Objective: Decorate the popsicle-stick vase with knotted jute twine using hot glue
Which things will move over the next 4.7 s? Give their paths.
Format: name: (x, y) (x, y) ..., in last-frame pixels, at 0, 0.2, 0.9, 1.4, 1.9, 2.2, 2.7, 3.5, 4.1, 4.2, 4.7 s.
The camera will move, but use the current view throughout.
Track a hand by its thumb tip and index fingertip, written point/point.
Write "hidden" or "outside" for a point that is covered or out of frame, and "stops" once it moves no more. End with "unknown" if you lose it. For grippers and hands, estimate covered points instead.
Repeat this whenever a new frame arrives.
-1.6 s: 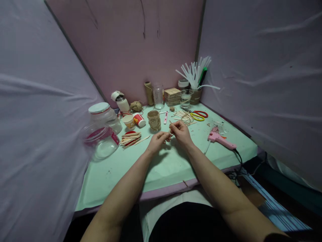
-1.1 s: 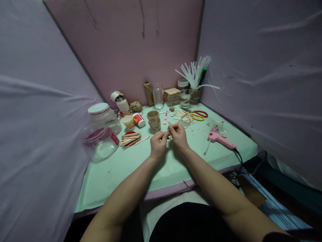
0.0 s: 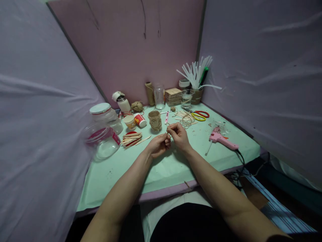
left hand: (169, 132)/(169, 138) (170, 135)/(169, 139) (169, 134)/(167, 136) (167, 131)/(167, 135) (168, 134)/(166, 132) (168, 134)/(166, 133) (167, 134)/(165, 131) (166, 135)/(163, 130) (169, 134)/(166, 134) (168, 134)/(166, 134) (166, 132)/(164, 132)

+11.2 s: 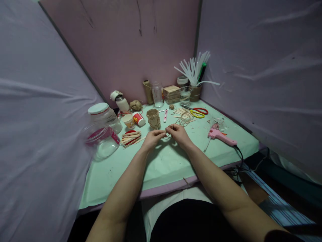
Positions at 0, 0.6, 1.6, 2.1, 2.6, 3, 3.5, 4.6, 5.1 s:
short piece of jute twine: (167, 134) (167, 134) (171, 129) (171, 129) (166, 134) stops
right hand: (166, 128)/(168, 131) (166, 128)/(168, 131) (174, 123)/(173, 126) (175, 124)/(174, 124) (165, 128)/(165, 130) (167, 127)/(167, 129) (165, 128)/(165, 130) (163, 129)/(164, 132) (163, 130)/(165, 132)

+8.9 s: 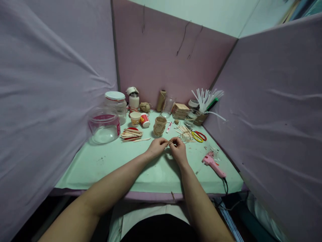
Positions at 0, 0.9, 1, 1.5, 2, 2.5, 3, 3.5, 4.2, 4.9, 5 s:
right hand: (169, 141)/(171, 142) (168, 141)/(169, 137) (169, 141)/(168, 139) (170, 141)/(167, 142) (172, 140)/(171, 143) (172, 140)/(170, 142) (173, 141)/(171, 143) (178, 140)/(176, 142) (170, 142)/(168, 140) (173, 139)/(172, 141) (173, 140)/(172, 141)

